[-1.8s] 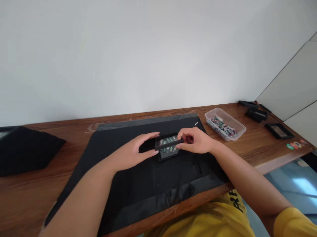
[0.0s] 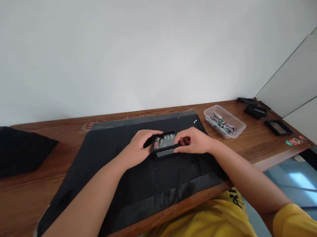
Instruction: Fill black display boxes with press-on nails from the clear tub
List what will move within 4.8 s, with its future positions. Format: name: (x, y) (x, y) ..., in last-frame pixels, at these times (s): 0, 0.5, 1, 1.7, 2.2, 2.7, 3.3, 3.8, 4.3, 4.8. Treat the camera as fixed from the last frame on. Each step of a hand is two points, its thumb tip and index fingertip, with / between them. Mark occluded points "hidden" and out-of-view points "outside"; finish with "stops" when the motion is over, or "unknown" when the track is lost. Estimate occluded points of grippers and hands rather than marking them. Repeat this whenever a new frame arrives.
left hand: (159, 141)/(162, 134) (159, 139)/(160, 131) (158, 139)/(160, 132) (162, 144)/(162, 132) (160, 139)/(159, 132) (160, 143)/(161, 133) (163, 142)/(163, 133) (163, 142)/(163, 134) (164, 141)/(164, 133) (159, 160)/(160, 134)
right hand: (172, 153)/(177, 147) (170, 153)/(175, 145) (169, 149)/(175, 141) (169, 148)/(175, 140) (170, 151)/(176, 143) (170, 158)/(179, 147) (169, 156)/(178, 147) (168, 156)/(177, 148) (169, 156)/(177, 147) (172, 163)/(179, 154)

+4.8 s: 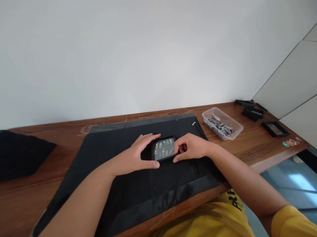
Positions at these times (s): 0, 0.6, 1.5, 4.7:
black display box with green nails: (164, 149) (164, 149) (161, 140) hidden
left hand: (158, 163)/(159, 136) (160, 162)/(160, 137) (160, 154)/(154, 127) (131, 150)/(122, 135)
right hand: (171, 165)/(178, 156) (173, 163)/(177, 158) (170, 150)/(173, 146) (168, 151)/(166, 147)

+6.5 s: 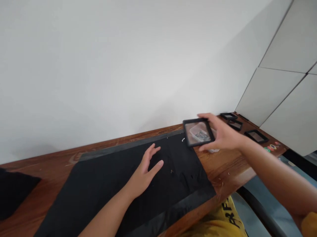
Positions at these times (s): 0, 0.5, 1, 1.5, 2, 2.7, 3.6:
black hinged display box: (199, 132) (154, 162) (163, 169) (156, 158) (163, 168) (161, 171) (161, 183)
right hand: (199, 149)/(197, 115) (155, 196)/(153, 142) (163, 185)/(156, 151) (163, 207)/(159, 138) (173, 201)/(153, 148) (165, 198)/(160, 161) (163, 196)/(156, 174)

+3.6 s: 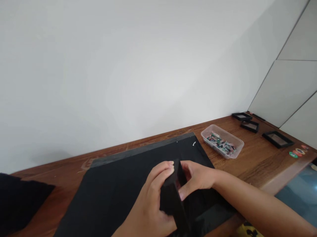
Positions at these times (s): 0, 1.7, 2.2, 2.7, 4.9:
black hinged display box: (175, 196) (167, 191) (156, 168) (163, 159) (170, 158)
left hand: (176, 193)/(173, 169) (178, 187)/(165, 163) (145, 162)/(174, 156) (165, 164)/(163, 165) (167, 163)/(160, 174)
right hand: (180, 215)/(169, 184) (163, 172)/(178, 172) (169, 169)/(167, 156) (165, 169)/(179, 169) (173, 145)/(174, 146)

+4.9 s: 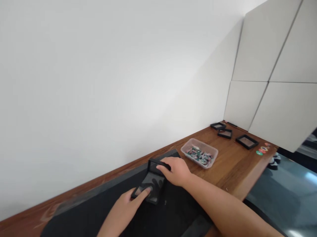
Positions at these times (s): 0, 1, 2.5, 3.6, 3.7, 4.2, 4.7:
black hinged display box: (153, 182) (154, 189) (155, 188) (146, 191) stops
left hand: (149, 189)/(143, 203) (154, 206)/(132, 218) (150, 198)/(130, 220) (147, 184)/(150, 185) (149, 187)/(151, 186) (147, 185)/(147, 186) (142, 185)/(143, 187)
right hand: (154, 168)/(156, 168) (155, 167)/(155, 158) (192, 147)/(191, 148) (145, 192)/(147, 189) (144, 193)/(147, 191) (143, 191)/(150, 187) (154, 184)/(155, 186)

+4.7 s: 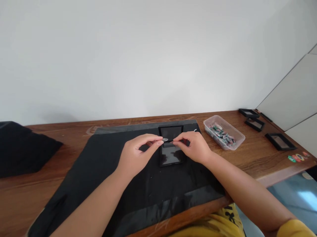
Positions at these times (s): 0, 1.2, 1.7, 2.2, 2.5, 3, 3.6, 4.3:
strip of press-on nails: (167, 140) (170, 149) (168, 149) (169, 149) (169, 151) (172, 148) stops
left hand: (163, 139)/(162, 140) (168, 150)/(159, 155) (164, 152)/(167, 148) (168, 151)/(170, 151) (167, 152)/(167, 152) (167, 152)/(169, 148) (169, 153)/(167, 151) (168, 153)/(166, 150)
right hand: (172, 142)/(171, 144) (175, 145)/(173, 140) (172, 153)/(170, 149) (171, 144)/(171, 148) (171, 149)/(172, 155) (177, 146)/(174, 144) (179, 144)/(178, 145) (178, 147)/(177, 148)

